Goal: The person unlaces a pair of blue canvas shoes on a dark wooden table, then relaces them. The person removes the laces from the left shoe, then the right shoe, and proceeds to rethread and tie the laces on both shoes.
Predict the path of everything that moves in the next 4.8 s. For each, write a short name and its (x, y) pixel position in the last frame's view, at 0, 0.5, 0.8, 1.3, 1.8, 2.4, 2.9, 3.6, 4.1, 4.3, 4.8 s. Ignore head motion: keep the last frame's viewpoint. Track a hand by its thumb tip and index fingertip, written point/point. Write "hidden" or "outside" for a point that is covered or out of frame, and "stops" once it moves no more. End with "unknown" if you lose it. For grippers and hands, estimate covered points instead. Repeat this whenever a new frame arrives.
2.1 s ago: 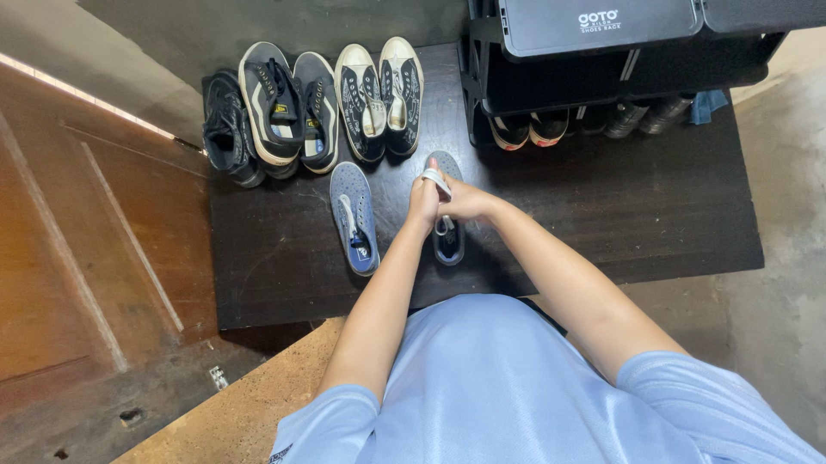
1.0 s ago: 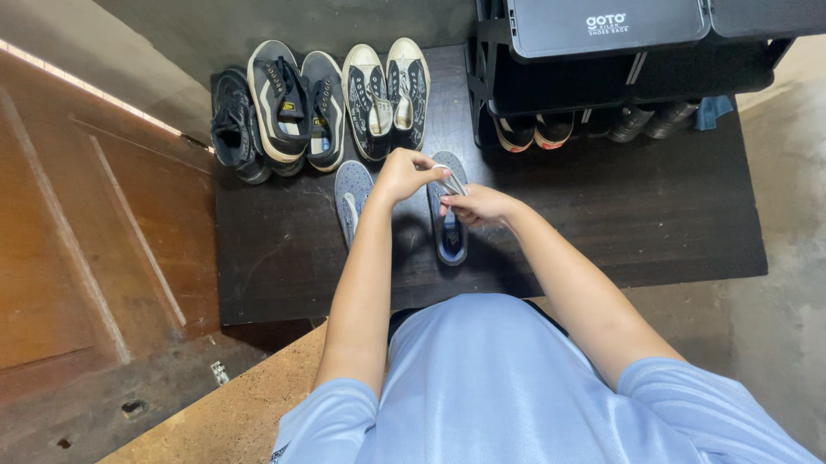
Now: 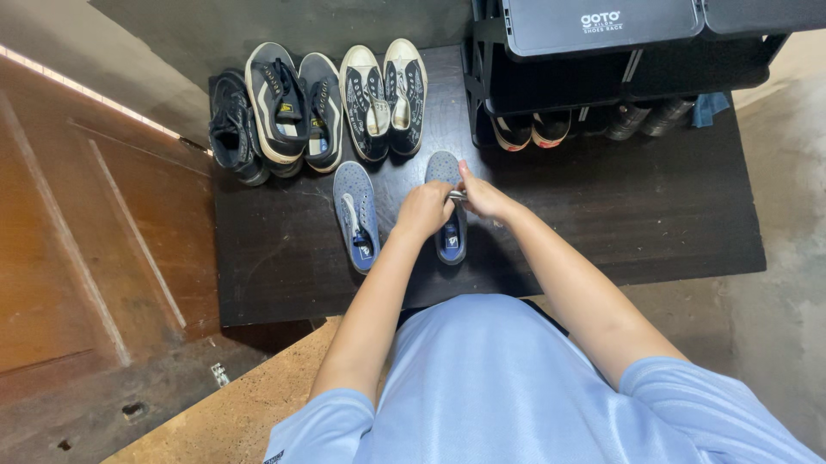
white shoelace: (456, 195) (451, 189) (454, 187) (454, 180) (450, 178) (448, 210) (452, 209) (455, 183) (459, 204) (463, 207) (456, 182)
left hand: (453, 199)/(448, 196) (449, 193)/(447, 192) (453, 187)/(456, 183) (455, 180)/(456, 186) (450, 180)/(443, 175) (453, 208)/(449, 203) (446, 211)/(445, 206) (451, 201)/(452, 191) (452, 208)/(452, 196) (452, 211)/(452, 198) (450, 202)/(431, 167)
right hand: (463, 161)/(455, 203) (452, 193)/(445, 178) (454, 204)/(447, 166) (449, 195)/(442, 170) (448, 192)/(441, 169) (444, 230)/(444, 220) (443, 226)/(445, 215) (460, 174)/(455, 185) (457, 205)/(446, 202) (465, 202)/(457, 203) (466, 186)/(466, 181)

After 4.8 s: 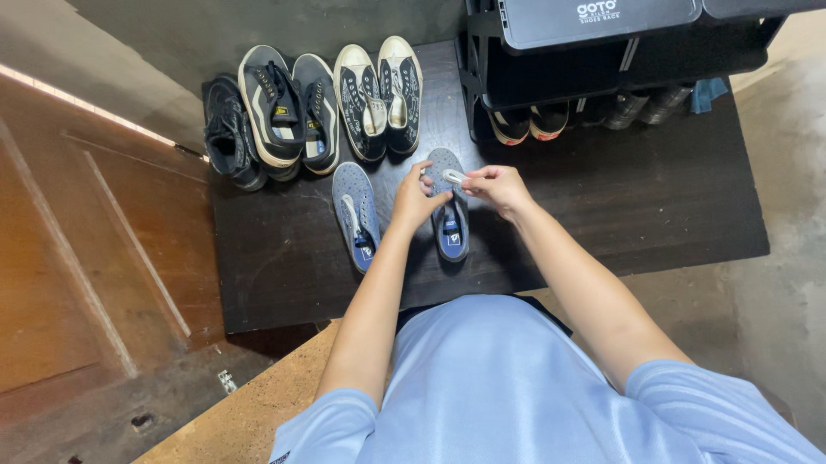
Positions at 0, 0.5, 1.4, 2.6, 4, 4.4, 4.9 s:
blue canvas shoe: (356, 217) (356, 217) (356, 217) (356, 217) (375, 204) (341, 122) (337, 45)
blue canvas shoe: (448, 206) (446, 202) (444, 201) (443, 205) (422, 194) (400, 117) (394, 57)
white shoelace: (456, 178) (448, 185) (441, 192) (441, 197) (425, 187) (407, 110) (394, 47)
left hand: (451, 198)/(430, 164) (431, 207)/(428, 202) (443, 205)/(435, 199) (446, 225)/(435, 216) (420, 252)/(384, 226) (400, 192)/(363, 158) (389, 112)/(361, 74)
right hand: (467, 181)/(466, 176) (449, 188)/(453, 181) (446, 198)/(445, 193) (447, 211)/(452, 198) (429, 253)/(431, 204) (404, 190)/(412, 130) (389, 107)/(392, 49)

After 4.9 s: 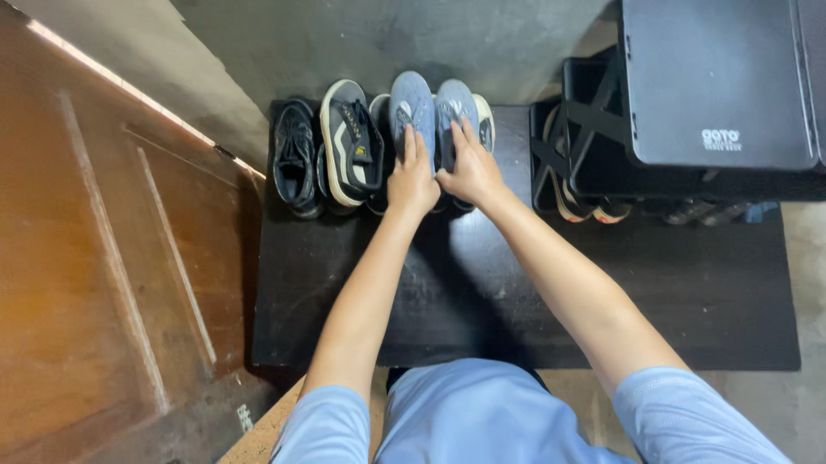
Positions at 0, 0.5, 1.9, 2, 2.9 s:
blue canvas shoe: (412, 126) (411, 120) (304, 185) stops
blue canvas shoe: (457, 129) (458, 130) (300, 155) stops
white shoelace: (456, 112) (456, 111) (290, 144) stops
black sneaker with white laces: (572, 193) (572, 193) (439, 185) (440, 187) (470, 258)
black sneaker with white laces: (612, 209) (612, 209) (478, 177) (478, 182) (520, 257)
left hand: (436, 175)/(416, 133) (440, 185)/(421, 145) (466, 208)/(446, 171) (464, 201)/(443, 169) (481, 323)/(477, 310)
right hand: (440, 174)/(456, 118) (436, 157)/(458, 113) (467, 204)/(491, 163) (471, 200)/(490, 161) (508, 313)/(525, 311)

